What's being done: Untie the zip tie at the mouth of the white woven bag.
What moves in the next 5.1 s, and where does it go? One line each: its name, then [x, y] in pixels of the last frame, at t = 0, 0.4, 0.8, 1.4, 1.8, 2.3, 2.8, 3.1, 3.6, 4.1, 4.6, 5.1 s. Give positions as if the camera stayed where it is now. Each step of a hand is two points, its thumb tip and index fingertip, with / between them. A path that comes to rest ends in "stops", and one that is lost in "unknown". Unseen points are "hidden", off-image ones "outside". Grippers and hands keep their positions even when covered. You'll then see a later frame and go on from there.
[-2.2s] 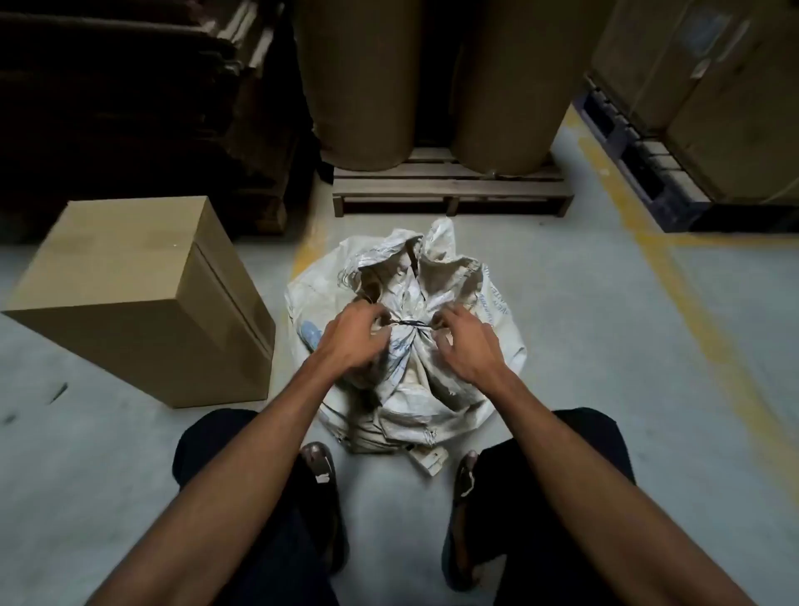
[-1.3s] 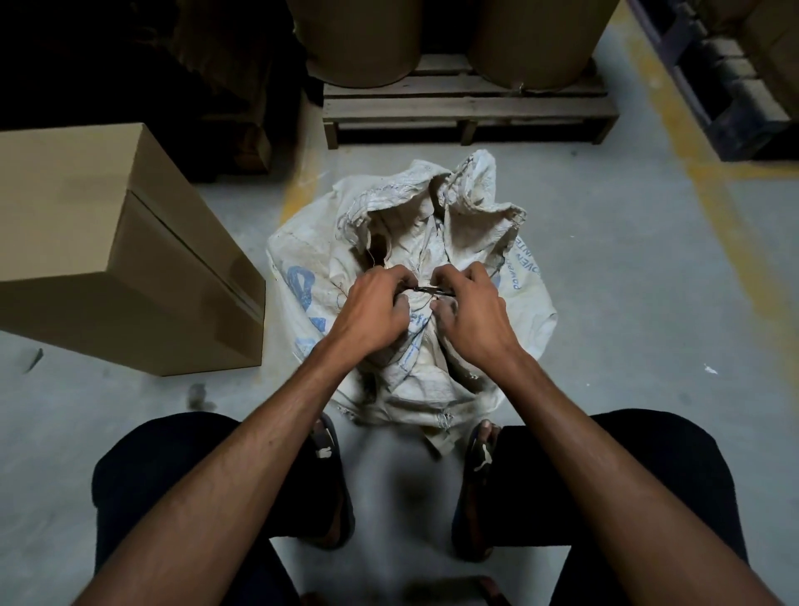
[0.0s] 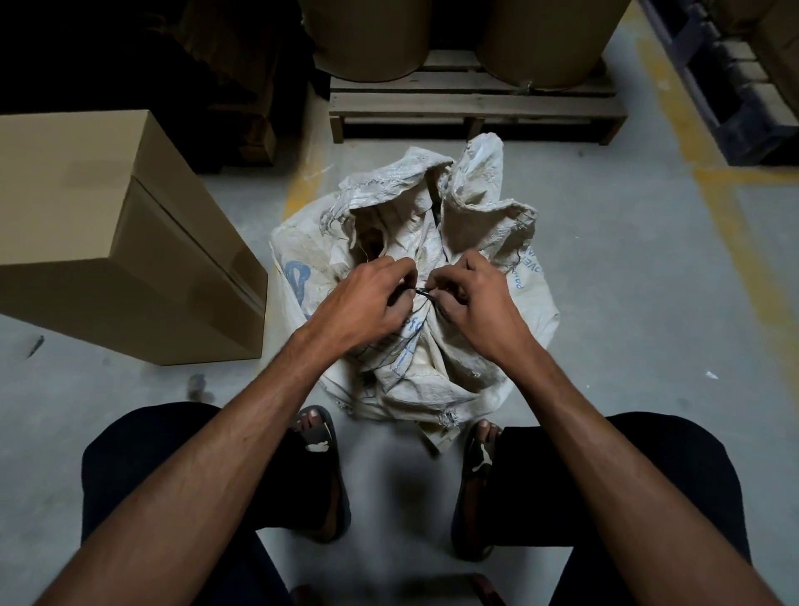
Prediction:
white woven bag: [417, 290] [412, 288] [411, 286] [417, 288] [416, 288] [416, 279] [414, 273] [415, 283] [421, 285] [421, 281] [422, 276] [413, 274]
black zip tie: [421, 291] [421, 290] [422, 291] [424, 295] [416, 301] [419, 284] [421, 274] [426, 285] [432, 286] [431, 278] stops
left hand: [411, 287]/[413, 282] [416, 291]/[412, 285] [412, 292]/[404, 287] [415, 293]/[411, 289] [405, 307]/[412, 293] [405, 291]/[411, 283] [414, 276]/[412, 269] [415, 284]/[411, 278] [420, 283]/[416, 278] [420, 279]/[418, 275] [430, 282]/[436, 261] [429, 283]/[423, 274]
right hand: [434, 290]/[430, 280] [430, 295]/[429, 287] [433, 290]/[429, 285] [429, 302]/[429, 287] [428, 302]/[429, 291] [437, 285]/[438, 282] [437, 279]/[441, 275] [445, 290]/[439, 281] [448, 287]/[447, 280] [444, 275]/[444, 272] [446, 278]/[451, 267] [435, 282]/[444, 277]

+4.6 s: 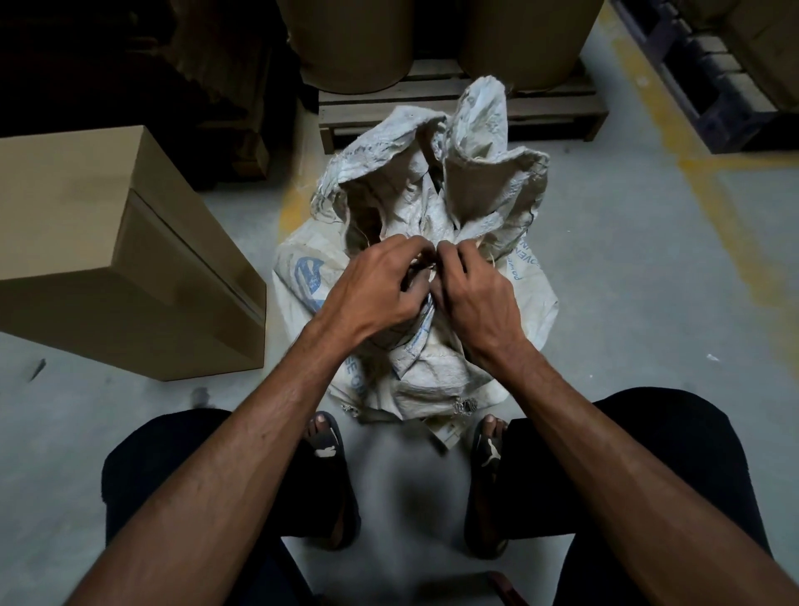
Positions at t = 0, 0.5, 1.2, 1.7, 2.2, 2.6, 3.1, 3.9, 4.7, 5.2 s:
white woven bag: [418, 265] [409, 264] [421, 267] [424, 260] [414, 252] [412, 253] [413, 250] [413, 251] [413, 243] [415, 244]
black zip tie: [432, 262] [430, 267] [431, 270] [446, 262] [431, 256] [436, 262] [436, 260] [431, 262] [427, 248] [426, 245]
left hand: [426, 270]/[431, 250] [426, 271]/[419, 263] [428, 270]/[422, 265] [427, 275]/[433, 269] [419, 254]/[423, 250] [424, 263]/[426, 257] [424, 257]/[426, 253] [426, 268]/[421, 265] [402, 229]/[403, 239] [404, 230]/[412, 238]
right hand: [442, 266]/[446, 255] [432, 270]/[440, 265] [437, 276]/[440, 255] [453, 263]/[459, 258] [441, 260]/[447, 251] [441, 268]/[453, 263] [437, 267]/[450, 267] [435, 258]/[442, 242] [445, 254]/[450, 253] [449, 248]/[451, 236]

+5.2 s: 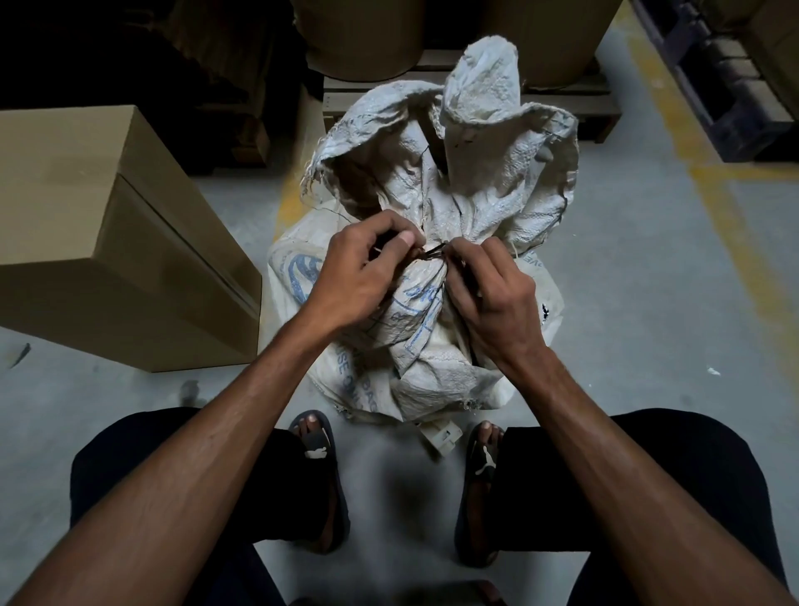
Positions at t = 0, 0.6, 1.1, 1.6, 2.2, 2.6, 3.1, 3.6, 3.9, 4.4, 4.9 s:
white woven bag: [419, 250] [418, 267] [420, 283] [413, 280] [422, 270] [427, 264] [422, 263] [428, 251] [424, 254] [433, 252] [424, 256]
black zip tie: [432, 251] [428, 266] [436, 285] [432, 280] [440, 270] [448, 262] [437, 266] [449, 253] [443, 249] [452, 251] [450, 250]
left hand: [409, 235]/[417, 243] [412, 262]/[417, 258] [417, 287]/[425, 288] [421, 283]/[415, 279] [431, 268]/[422, 266] [434, 264]/[426, 261] [430, 269]/[423, 262] [434, 258]/[427, 247] [428, 257]/[425, 244] [433, 261]/[428, 254] [437, 254]/[427, 256]
right hand: [456, 256]/[458, 243] [444, 269]/[446, 251] [441, 285]/[447, 281] [441, 280]/[449, 279] [447, 275]/[456, 273] [454, 266]/[468, 275] [450, 268]/[458, 267] [459, 257]/[471, 265] [449, 256]/[461, 254] [466, 251]/[476, 255] [457, 258]/[468, 259]

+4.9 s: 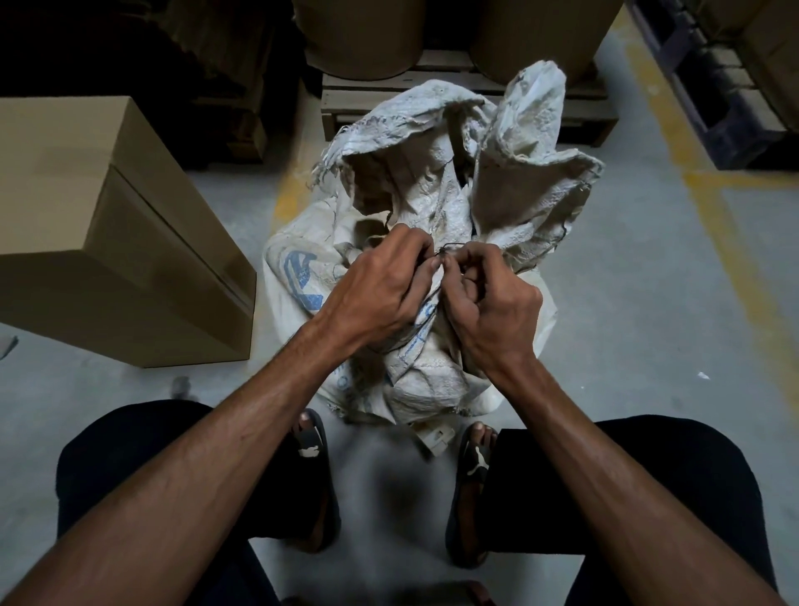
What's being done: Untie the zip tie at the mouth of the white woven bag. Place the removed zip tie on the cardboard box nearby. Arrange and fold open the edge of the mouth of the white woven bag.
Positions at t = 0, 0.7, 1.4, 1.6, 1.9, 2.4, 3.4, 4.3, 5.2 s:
white woven bag: [421, 255] [414, 257] [412, 276] [412, 283] [410, 293] [405, 289] [405, 289] [405, 289] [415, 318]
black zip tie: [447, 249] [474, 241] [468, 246] [466, 252] [467, 253] [442, 260] [205, 299] [5, 227] [4, 263]
left hand: [433, 253]/[424, 255] [399, 228]/[386, 236] [433, 284]/[430, 242] [436, 294]/[436, 243] [431, 297]/[439, 249] [442, 268]/[444, 263] [178, 247]/[185, 239] [10, 199]/outside [408, 281]/[399, 259]
right hand: [453, 258]/[464, 259] [480, 244]/[479, 248] [473, 245]/[470, 250] [470, 244]/[468, 245] [482, 224]/[480, 220] [465, 208]/[466, 208] [228, 249]/[228, 256] [60, 214]/[80, 191] [428, 295]/[437, 285]

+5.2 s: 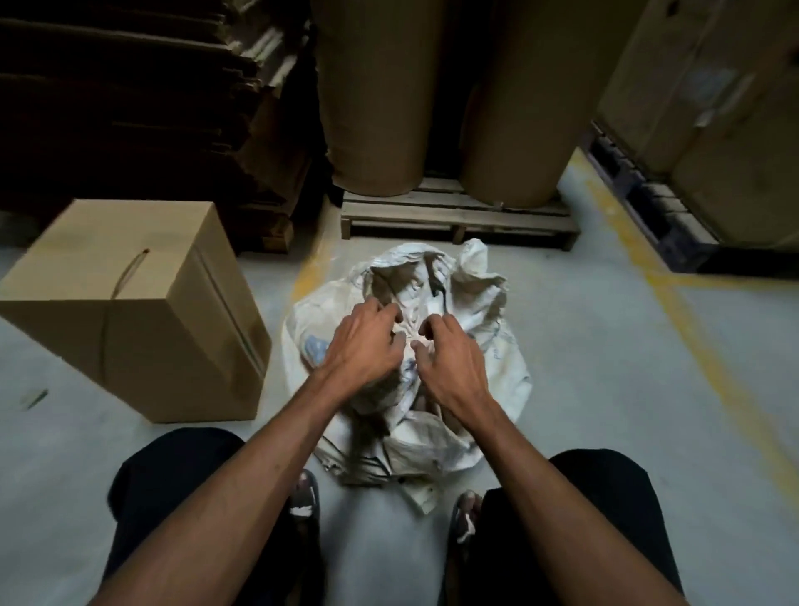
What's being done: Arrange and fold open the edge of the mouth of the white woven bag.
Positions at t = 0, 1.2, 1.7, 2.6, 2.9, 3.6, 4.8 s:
white woven bag: [407, 365] [411, 363] [404, 366] [404, 372] [406, 370] [415, 387] [397, 419]
left hand: [402, 330]/[396, 315] [409, 373]/[397, 333] [286, 287]/[306, 291] [398, 411]/[411, 335] [406, 370]/[397, 328] [317, 397]/[351, 394] [400, 456]/[394, 390]
right hand: [416, 341]/[424, 334] [429, 350]/[459, 338] [426, 374]/[426, 341] [439, 332]/[450, 340] [439, 381]/[444, 337] [507, 412]/[492, 398] [439, 439]/[428, 376]

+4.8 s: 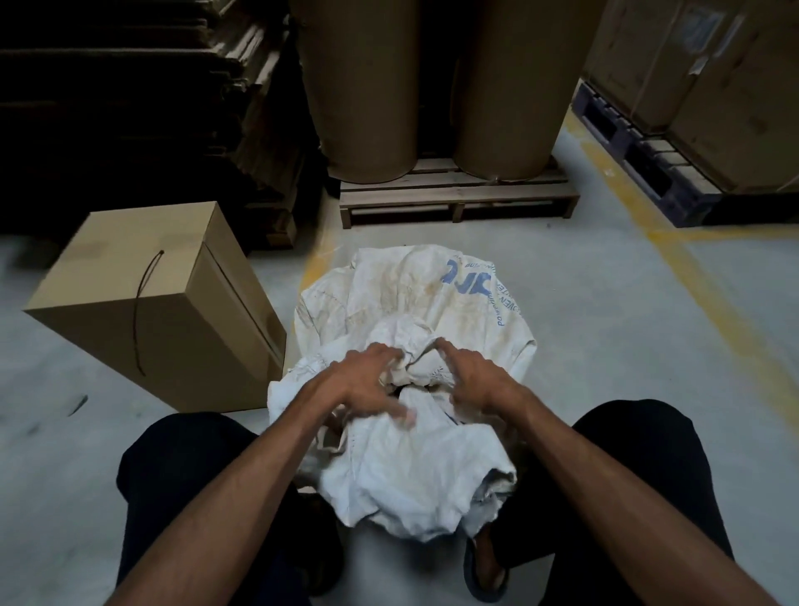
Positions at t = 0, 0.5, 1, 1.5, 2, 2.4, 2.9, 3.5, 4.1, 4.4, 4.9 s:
white woven bag: [409, 385] [412, 373] [408, 399] [411, 403] [409, 407] [412, 410] [413, 401] [417, 398] [423, 400] [415, 406] [424, 408]
left hand: [413, 412]/[403, 357] [385, 354]/[387, 328] [365, 323]/[382, 297] [372, 348]/[385, 329] [389, 315]/[383, 338] [389, 302]/[365, 329] [430, 341]/[434, 312] [402, 309]/[399, 306] [468, 335]/[464, 332] [437, 330]/[434, 323] [417, 301]/[420, 294]
right hand: [449, 397]/[433, 341] [451, 352]/[447, 312] [436, 468]/[412, 422] [467, 347]/[469, 314] [457, 331]/[466, 351] [465, 321]/[468, 347] [474, 323]/[459, 336] [469, 345]/[479, 350] [474, 341]/[479, 349] [468, 404]/[497, 371] [506, 406]/[498, 397]

